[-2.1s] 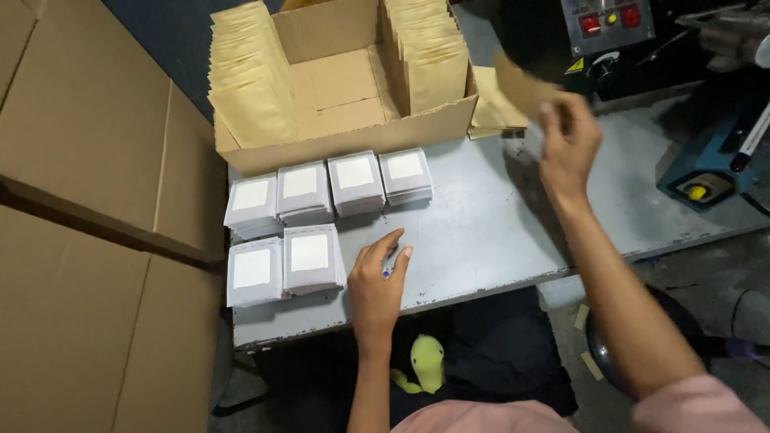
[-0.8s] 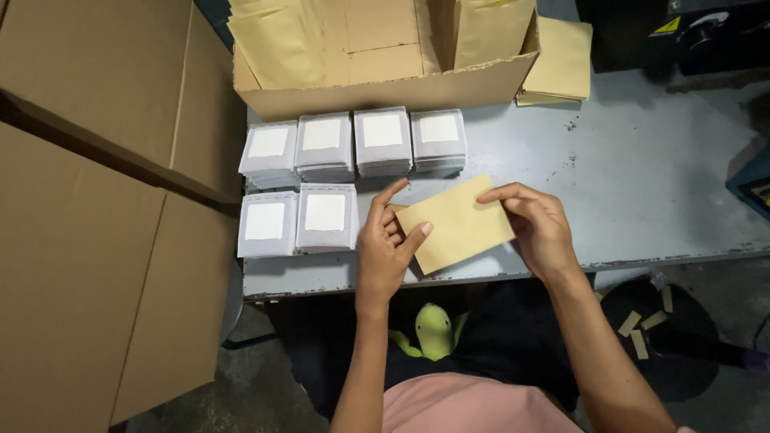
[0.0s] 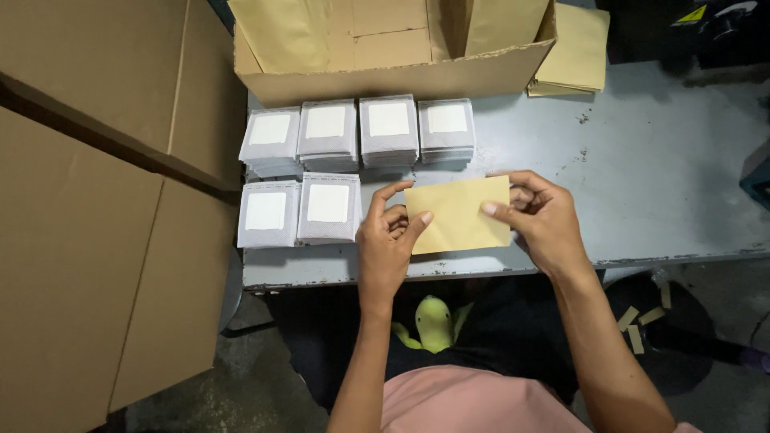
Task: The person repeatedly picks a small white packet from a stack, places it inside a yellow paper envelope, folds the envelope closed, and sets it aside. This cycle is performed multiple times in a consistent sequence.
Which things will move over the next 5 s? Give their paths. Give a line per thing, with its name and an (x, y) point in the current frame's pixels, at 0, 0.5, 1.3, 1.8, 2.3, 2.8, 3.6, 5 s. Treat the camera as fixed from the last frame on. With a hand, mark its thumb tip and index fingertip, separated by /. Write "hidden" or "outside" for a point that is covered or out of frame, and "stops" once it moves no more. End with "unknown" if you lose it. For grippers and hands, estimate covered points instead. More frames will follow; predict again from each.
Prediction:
yellow paper envelope: (458, 214) (469, 188) (502, 202) (459, 204) (465, 200) (468, 201) (472, 209) (477, 214)
left hand: (429, 215)/(411, 185) (445, 223)/(413, 180) (464, 240)/(456, 227) (418, 212)/(417, 225) (431, 218)/(415, 200) (437, 221)/(420, 201) (435, 217)/(423, 207) (428, 213)/(435, 217)
right hand: (485, 209)/(493, 179) (487, 222)/(512, 193) (477, 229)/(486, 205) (496, 193)/(501, 187) (509, 208)/(521, 168) (508, 208)/(524, 185) (501, 217)/(505, 205) (520, 197)/(512, 215)

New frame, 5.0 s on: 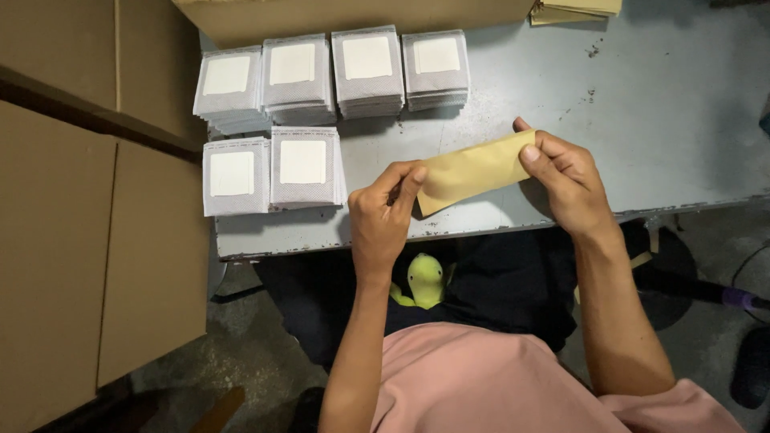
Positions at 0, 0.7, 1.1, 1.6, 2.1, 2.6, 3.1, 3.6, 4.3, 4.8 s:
yellow paper envelope: (475, 171) (497, 150) (449, 195) (441, 187) (430, 199) (430, 194) (439, 181) (427, 182) (437, 188) (440, 189)
small white packet: (436, 61) (436, 61) (436, 61) (436, 61) (430, 65) (477, 55) (569, 166) (518, 187) (505, 195) hidden
left hand: (419, 171)/(427, 175) (440, 189)/(432, 163) (487, 237)/(404, 151) (464, 203)/(387, 152) (443, 209)/(379, 157) (433, 199)/(381, 156) (403, 169)/(416, 187) (409, 182)/(383, 150) (424, 185)/(398, 157) (424, 188)/(406, 157)
right hand: (524, 149)/(514, 170) (555, 133)/(532, 149) (495, 238)/(483, 215) (501, 239)/(490, 216) (436, 108)/(419, 69) (505, 59)/(504, 55) (558, 176)/(587, 160) (525, 189)/(535, 184) (514, 183)/(518, 192) (485, 211)/(508, 192)

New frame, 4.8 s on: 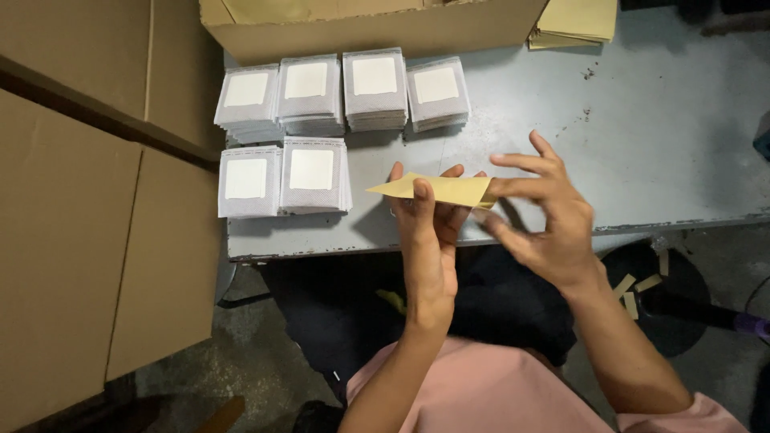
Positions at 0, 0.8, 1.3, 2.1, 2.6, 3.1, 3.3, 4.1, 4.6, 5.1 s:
yellow paper envelope: (433, 190) (449, 163) (445, 152) (478, 172) (461, 199) (462, 211) (454, 209) outside outside outside
left hand: (417, 186)/(404, 162) (436, 177)/(429, 165) (428, 185)/(411, 157) (447, 214)/(439, 178) (434, 202)/(440, 209) (434, 202)/(406, 237) (428, 201)/(417, 213) outside outside (209, 4)/outside
right hand: (475, 212)/(496, 193) (458, 185)/(465, 143) (458, 187)/(467, 124) (524, 137)/(501, 136) (485, 158)/(473, 164) (481, 161)/(473, 182) (479, 168)/(476, 185) outside outside outside

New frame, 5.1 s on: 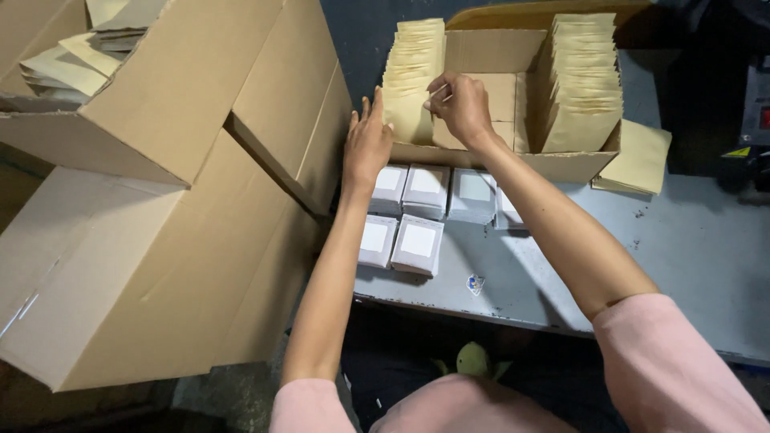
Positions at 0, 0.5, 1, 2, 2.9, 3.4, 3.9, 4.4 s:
yellow paper envelope: (639, 156) (639, 156) (639, 156) (638, 153) (515, 247) (516, 250) (528, 259) (525, 251)
left hand: (385, 128)/(376, 90) (384, 127)/(370, 92) (503, 232)/(507, 213) (500, 260)/(503, 248) (489, 248)/(486, 250) (482, 246)/(484, 249) (510, 265)/(484, 228) (505, 261)/(478, 220)
right hand: (426, 103)/(430, 94) (451, 94)/(455, 85) (668, 150)/(660, 141) (620, 186)/(613, 185) (535, 247)/(544, 226) (555, 245)/(553, 224) (555, 258)/(557, 262) (554, 250)/(580, 221)

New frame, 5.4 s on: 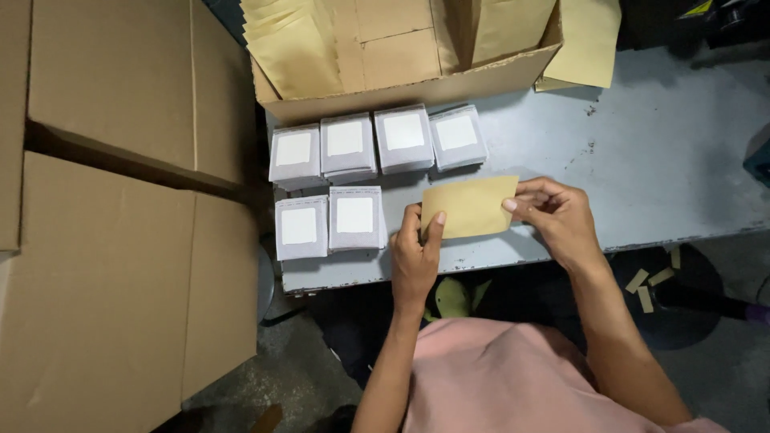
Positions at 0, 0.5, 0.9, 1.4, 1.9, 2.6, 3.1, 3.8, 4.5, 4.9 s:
yellow paper envelope: (469, 207) (475, 205) (474, 205) (481, 207) (485, 212) (499, 203) (505, 202) (467, 221) (447, 214) (421, 227)
left hand: (435, 216)/(435, 226) (449, 216)/(437, 216) (448, 217)/(436, 215) (456, 220)/(442, 213) (440, 215)/(446, 232) (466, 226)/(453, 202) (468, 232)/(457, 210) (473, 238)/(413, 173) (472, 238)/(404, 177) (447, 256)/(369, 188)
right hand: (504, 204)/(510, 189) (510, 205)/(532, 189) (508, 208)/(518, 184) (512, 200)/(518, 196) (526, 196)/(520, 213) (544, 187)/(531, 202) (554, 187)/(539, 200) (497, 282)/(493, 244) (500, 272)/(489, 237) (471, 150)/(495, 138)

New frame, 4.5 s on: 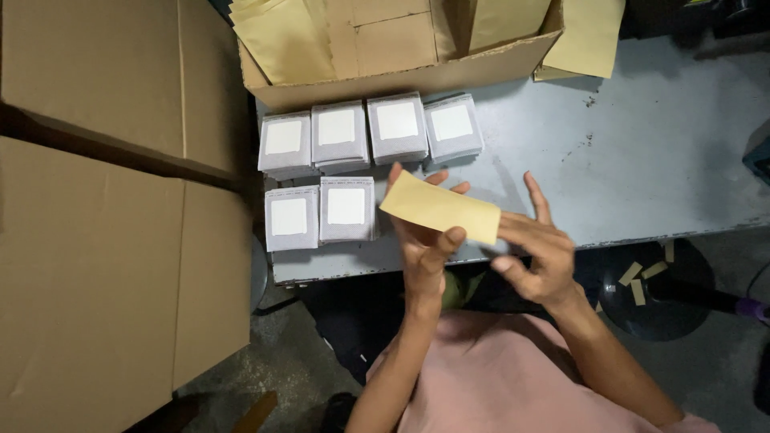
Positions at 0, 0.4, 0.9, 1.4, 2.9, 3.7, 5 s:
yellow paper envelope: (440, 208) (413, 221) (406, 219) (384, 189) (399, 191) (502, 183) (502, 202)
small white packet: (452, 124) (451, 128) (462, 124) (521, 123) (463, 202) hidden hidden
left hand: (464, 233)/(397, 169) (438, 252)/(361, 179) (429, 250)/(353, 179) (379, 198)/(336, 170) (409, 191)/(349, 171) (472, 206)/(459, 181) (478, 251)/(462, 215)
right hand: (493, 268)/(483, 232) (467, 141)/(492, 129) (475, 137)/(492, 112) (540, 133)/(529, 124) (465, 206)/(475, 180) (521, 161)/(526, 161) (540, 165)/(516, 172)

